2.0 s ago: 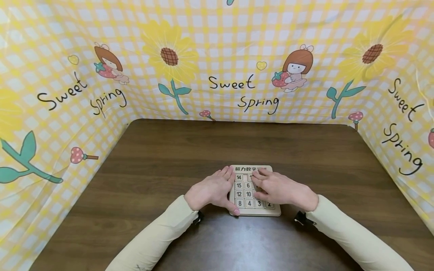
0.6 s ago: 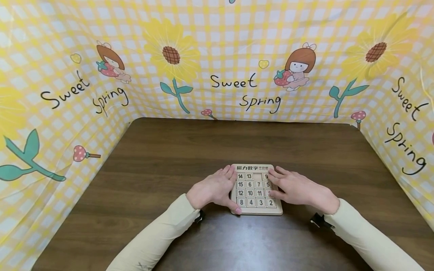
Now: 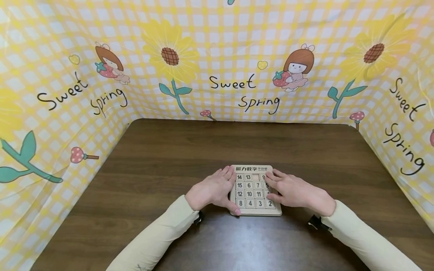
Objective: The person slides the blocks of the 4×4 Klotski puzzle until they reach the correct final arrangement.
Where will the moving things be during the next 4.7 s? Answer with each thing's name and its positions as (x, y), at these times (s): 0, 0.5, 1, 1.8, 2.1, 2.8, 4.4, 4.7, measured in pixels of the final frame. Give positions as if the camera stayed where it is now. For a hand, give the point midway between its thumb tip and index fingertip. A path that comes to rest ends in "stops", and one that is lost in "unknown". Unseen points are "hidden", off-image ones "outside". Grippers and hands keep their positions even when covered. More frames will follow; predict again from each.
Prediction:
right hand: (259, 186) (252, 186) (259, 188) (261, 193) (260, 193) (257, 191) (261, 204) (261, 204)

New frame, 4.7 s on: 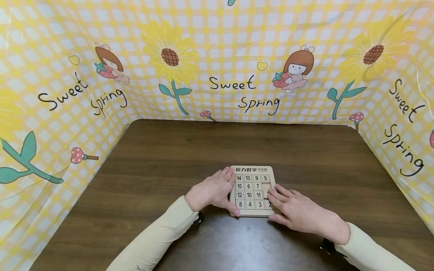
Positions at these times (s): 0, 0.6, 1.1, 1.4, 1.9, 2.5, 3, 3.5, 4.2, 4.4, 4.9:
wooden tile number 2: (269, 205) (269, 205) (269, 205) (269, 205) (269, 204) (268, 196) stops
right hand: (260, 204) (259, 198) (260, 202) (262, 213) (262, 220) (261, 210) (257, 212) (256, 216) (257, 215) (252, 216) (244, 216)

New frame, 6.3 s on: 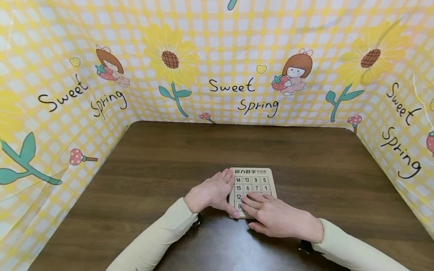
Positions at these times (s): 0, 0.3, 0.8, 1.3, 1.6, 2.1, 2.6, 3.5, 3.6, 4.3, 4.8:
wooden tile number 8: (239, 206) (242, 206) (248, 206) stops
wooden tile number 12: (239, 197) (239, 197) (239, 197) (239, 197) (239, 197) (239, 198) (239, 204) stops
right hand: (237, 214) (236, 215) (245, 215) (239, 208) (234, 207) (236, 207) (238, 212) (235, 199) (234, 199) (234, 200) (235, 205)

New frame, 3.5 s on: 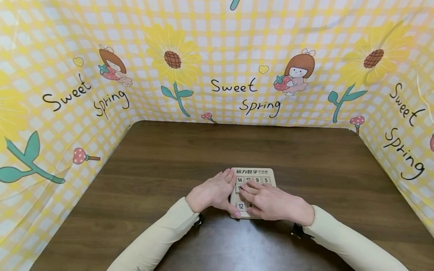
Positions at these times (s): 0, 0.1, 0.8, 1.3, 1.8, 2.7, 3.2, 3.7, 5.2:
wooden tile number 15: (240, 188) (240, 188) (240, 189) (240, 195) stops
right hand: (237, 199) (236, 199) (236, 200) (237, 205) (237, 207) (234, 188) (234, 190) (235, 195) unknown

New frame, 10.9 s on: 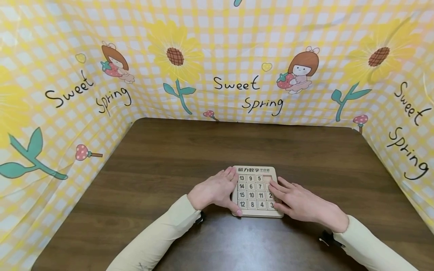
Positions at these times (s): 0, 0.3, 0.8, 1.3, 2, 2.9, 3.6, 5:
wooden tile number 2: (271, 196) (271, 196) (271, 196) (271, 196) (271, 196) (269, 195) (269, 190) (270, 187)
right hand: (263, 194) (263, 193) (262, 193) (260, 191) (260, 188) (263, 202) (262, 197) (264, 218)

